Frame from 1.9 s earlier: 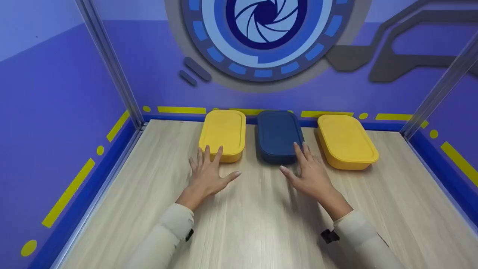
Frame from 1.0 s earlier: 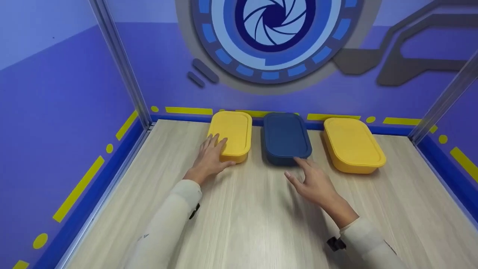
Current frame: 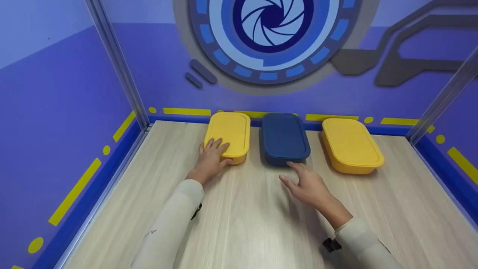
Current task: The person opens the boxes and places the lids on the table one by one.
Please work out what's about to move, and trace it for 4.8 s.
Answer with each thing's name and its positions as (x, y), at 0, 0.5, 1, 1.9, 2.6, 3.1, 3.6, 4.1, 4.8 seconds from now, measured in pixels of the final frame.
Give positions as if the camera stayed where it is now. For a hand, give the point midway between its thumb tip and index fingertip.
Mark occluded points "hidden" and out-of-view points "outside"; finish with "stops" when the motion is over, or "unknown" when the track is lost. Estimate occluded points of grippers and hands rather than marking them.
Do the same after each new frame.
yellow box lid: (228, 134) (228, 134) (228, 134) (227, 133) (231, 138) (234, 147) (236, 155) (238, 165) (241, 174)
yellow box base: (228, 141) (228, 141) (228, 141) (227, 141) (231, 146) (234, 154) (236, 162) (238, 172) (240, 180)
left hand: (234, 154) (230, 153) (224, 149) (222, 148) (224, 155) (227, 164) (227, 171) (231, 183) (232, 193)
right hand: (286, 172) (263, 166) (249, 149) (244, 149) (247, 156) (251, 164) (253, 171) (256, 184) (256, 196)

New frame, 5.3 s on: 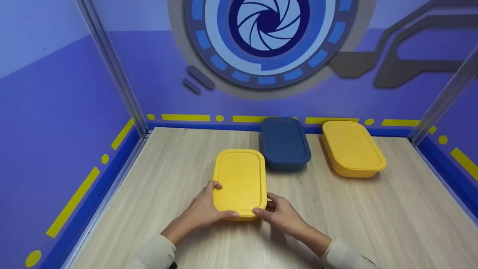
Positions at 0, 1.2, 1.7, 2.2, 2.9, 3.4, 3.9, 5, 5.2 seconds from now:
yellow box lid: (240, 181) (241, 182) (241, 182) (240, 182) (240, 180) (241, 180) (240, 178) (233, 159) (228, 150)
left hand: (232, 201) (236, 201) (241, 205) (245, 206) (246, 205) (246, 205) (245, 204) (227, 187) (216, 179)

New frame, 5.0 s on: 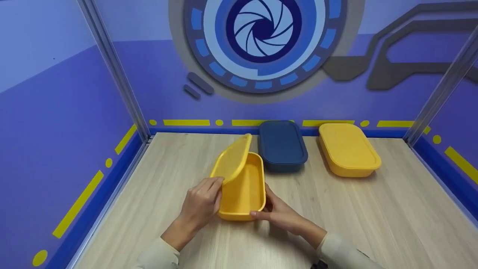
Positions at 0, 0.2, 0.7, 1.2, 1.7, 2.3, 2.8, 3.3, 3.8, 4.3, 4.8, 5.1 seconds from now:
yellow box lid: (232, 159) (227, 151) (187, 156) (174, 158) (171, 163) (173, 170) (170, 169) (170, 169) (170, 170) (169, 170) stops
left hand: (226, 186) (215, 178) (180, 171) (166, 173) (161, 181) (164, 189) (161, 189) (162, 189) (163, 190) (161, 191) stops

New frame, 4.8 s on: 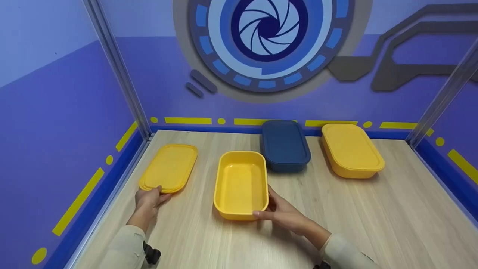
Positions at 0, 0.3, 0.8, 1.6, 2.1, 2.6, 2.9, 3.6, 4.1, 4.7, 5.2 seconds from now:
yellow box lid: (169, 167) (168, 167) (168, 165) (167, 163) (165, 159) (164, 156) (164, 154) stops
left hand: (160, 191) (160, 190) (160, 190) (155, 191) (153, 189) (152, 183) (154, 181) (152, 178) (148, 178) (153, 176) (185, 185)

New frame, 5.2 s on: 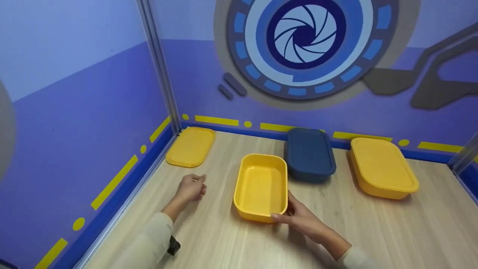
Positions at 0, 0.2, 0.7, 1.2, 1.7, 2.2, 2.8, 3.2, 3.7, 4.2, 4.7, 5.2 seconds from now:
yellow box base: (261, 188) (261, 187) (261, 187) (260, 187) (260, 188) (260, 187) (259, 187) (253, 185) (245, 178) (239, 172) (233, 164) (231, 157)
left hand: (207, 181) (224, 185) (239, 190) (241, 193) (241, 195) (240, 195) (240, 195) (235, 194) (227, 186) (221, 179) (216, 173) (212, 164)
right hand: (277, 200) (277, 198) (281, 198) (281, 200) (280, 201) (279, 201) (279, 201) (274, 198) (263, 192) (255, 186) (250, 178) (245, 171)

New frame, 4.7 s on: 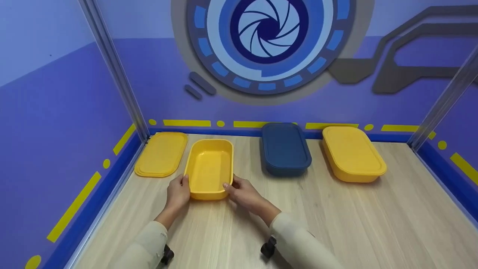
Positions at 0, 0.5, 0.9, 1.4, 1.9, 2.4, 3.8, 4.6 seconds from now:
yellow box base: (209, 169) (205, 162) (203, 158) (200, 153) stops
left hand: (192, 180) (186, 171) (184, 165) (182, 160) (181, 158) (177, 157) (221, 189) (239, 192)
right hand: (228, 180) (223, 173) (222, 169) (219, 164) (219, 164) (229, 170) (317, 178) (322, 179)

